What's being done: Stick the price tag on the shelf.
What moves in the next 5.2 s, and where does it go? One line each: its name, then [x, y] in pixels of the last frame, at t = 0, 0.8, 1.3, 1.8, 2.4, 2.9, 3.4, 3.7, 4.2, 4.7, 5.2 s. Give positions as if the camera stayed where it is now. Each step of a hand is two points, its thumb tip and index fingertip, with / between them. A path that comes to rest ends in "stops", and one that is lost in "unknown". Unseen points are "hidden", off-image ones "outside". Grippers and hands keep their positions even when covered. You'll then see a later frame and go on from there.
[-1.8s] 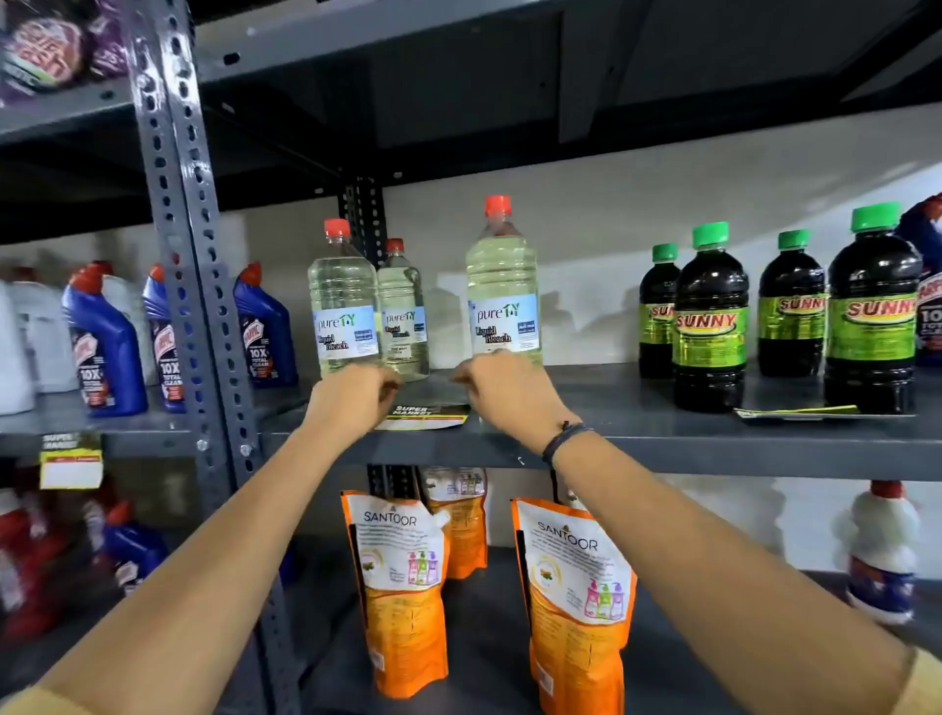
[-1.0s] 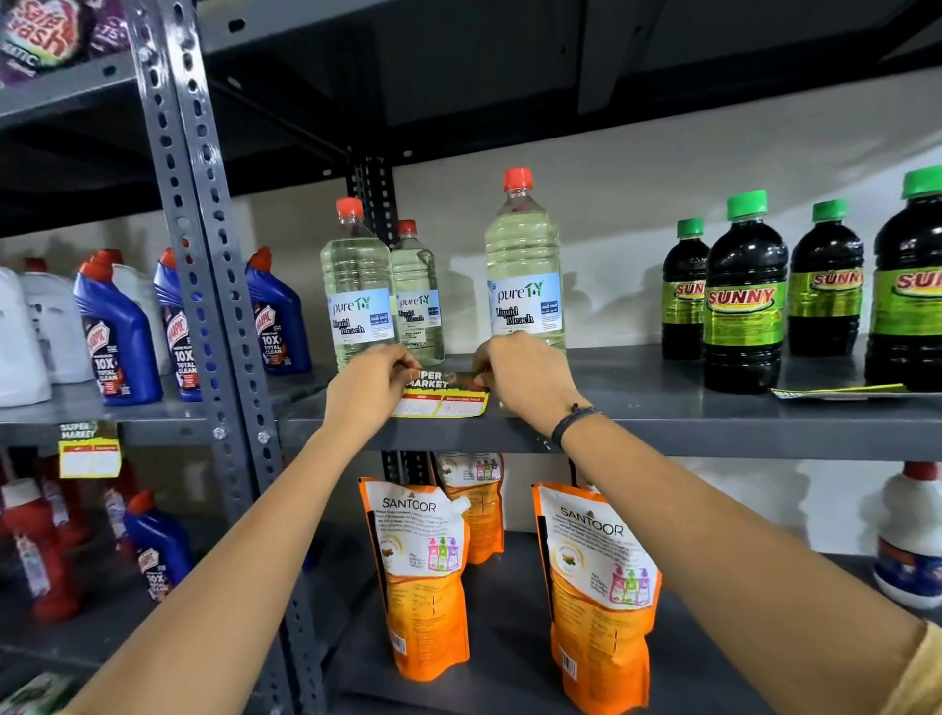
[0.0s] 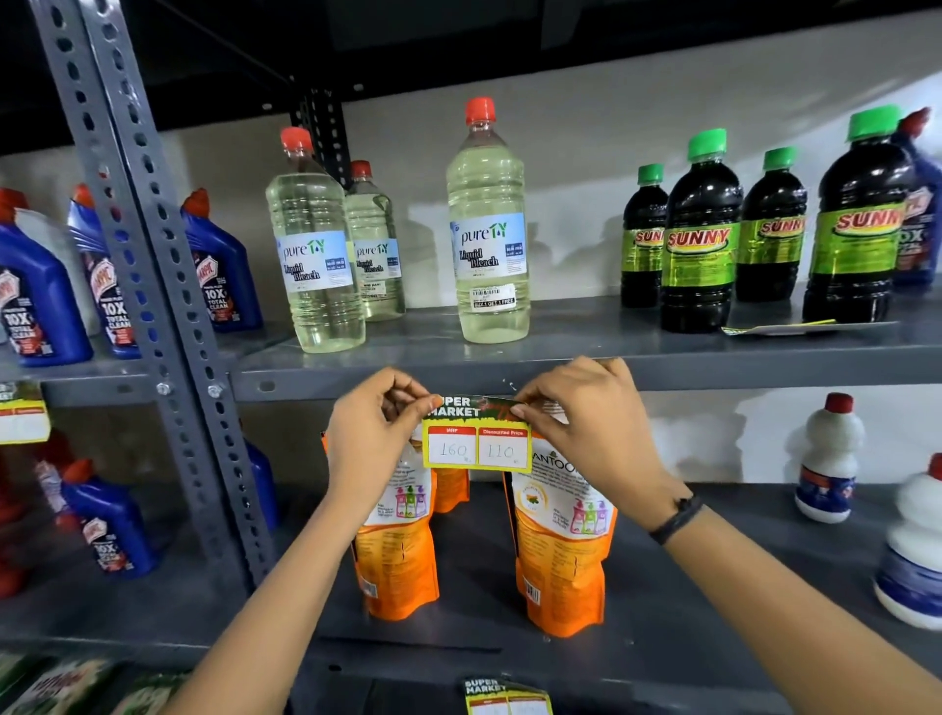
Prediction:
yellow price tag marked 160/110: [477, 433] [478, 428] [471, 412] [472, 403] [477, 403] [479, 411] [437, 404] stops
yellow price tag marked 150/75: [799, 327] [799, 327] [799, 327] [799, 327] [799, 327] [799, 327] [799, 327] [796, 336] [803, 333] [829, 329] [889, 419]
left hand: [438, 395]/[429, 396] [440, 393]/[428, 394] [433, 375]/[422, 378] [447, 369]/[428, 364] [472, 356]/[451, 364] [489, 348]/[481, 355] [710, 277]/[703, 287] [749, 320]/[738, 313] [738, 324]/[745, 325] [757, 295]/[754, 290] [795, 385]/[791, 384]
right hand: [514, 409]/[520, 400] [514, 399]/[528, 395] [509, 384]/[518, 382] [510, 373]/[521, 370] [509, 367]/[524, 353] [537, 364]/[541, 350] [837, 267]/[830, 266] [820, 323]/[802, 306] [831, 312]/[814, 307] [859, 294]/[845, 285] [905, 382]/[910, 379]

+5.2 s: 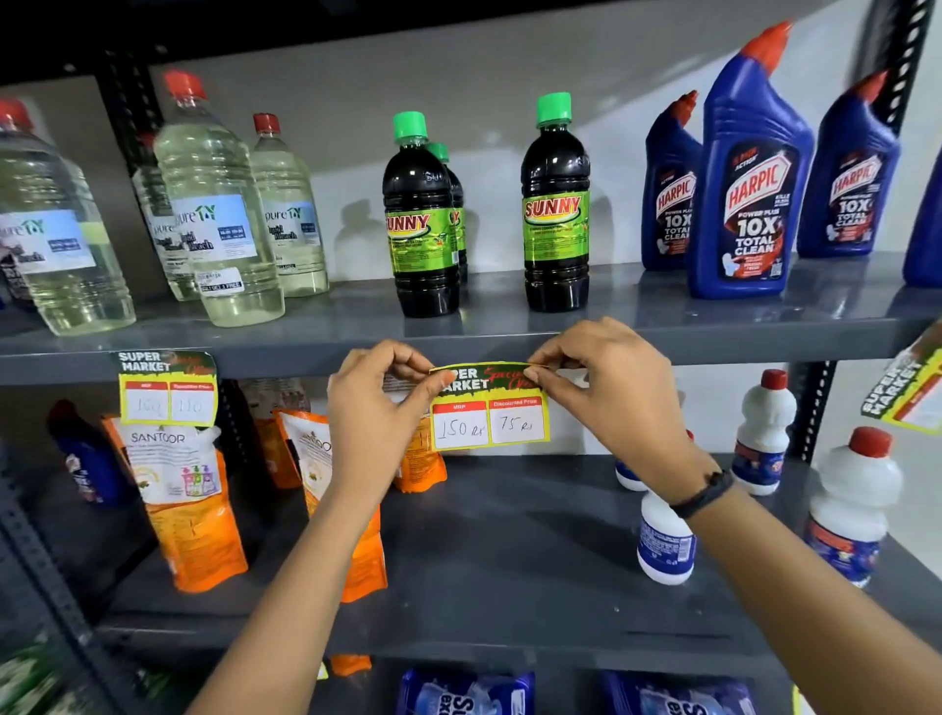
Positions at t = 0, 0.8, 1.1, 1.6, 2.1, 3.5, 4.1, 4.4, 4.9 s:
yellow price tag marked 150/75: [489, 405] [488, 400] [485, 383] [494, 380] [501, 380] [453, 382] stops
yellow price tag marked 120/90: [908, 386] [908, 386] [908, 386] [908, 386] [908, 386] [875, 383] [869, 380] [882, 389] [883, 404]
left hand: [445, 373]/[429, 372] [449, 366]/[435, 369] [451, 342]/[432, 351] [491, 334]/[482, 338] [483, 331]/[479, 343] [892, 399]/[858, 416] [868, 374]/[881, 411] [878, 358]/[871, 377] [895, 366]/[879, 380]
right hand: [530, 370]/[535, 367] [530, 364]/[534, 368] [527, 347]/[535, 349] [528, 343]/[534, 319] [529, 342]/[533, 327] [916, 280]/[916, 299] [926, 278]/[932, 301] outside outside

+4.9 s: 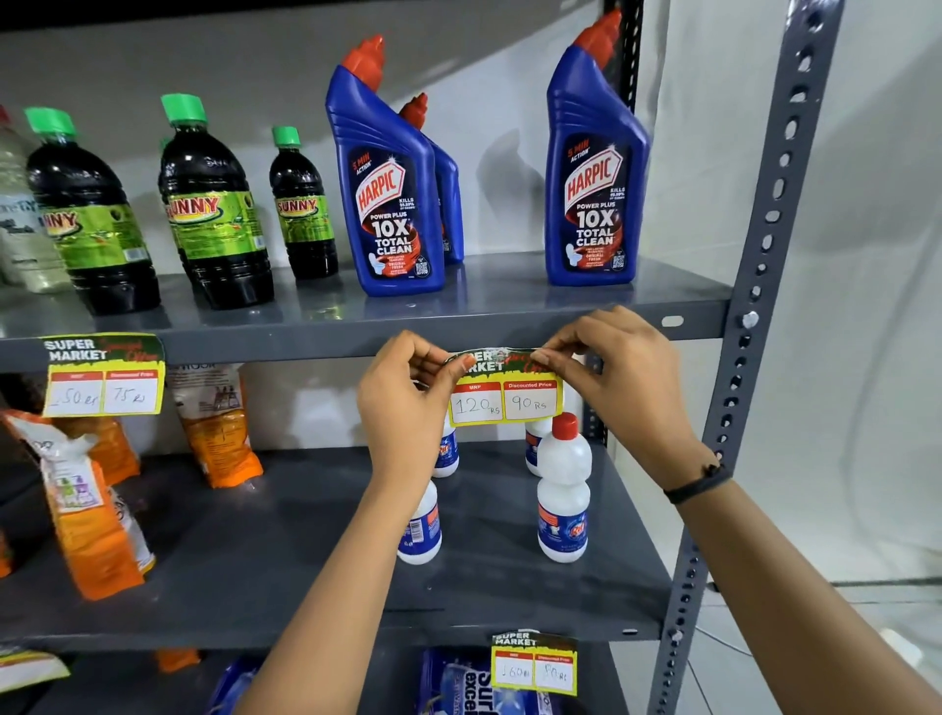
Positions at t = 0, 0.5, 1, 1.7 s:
yellow price tag marked 120/90: [505, 386] [503, 385] [505, 351] [510, 353]
left hand: [467, 352]/[445, 364] [464, 349]/[444, 365] [467, 310]/[445, 326] [494, 305]/[485, 309]
right hand: [538, 351]/[553, 350] [535, 349]/[550, 349] [542, 307]/[552, 313] [542, 305]/[555, 309]

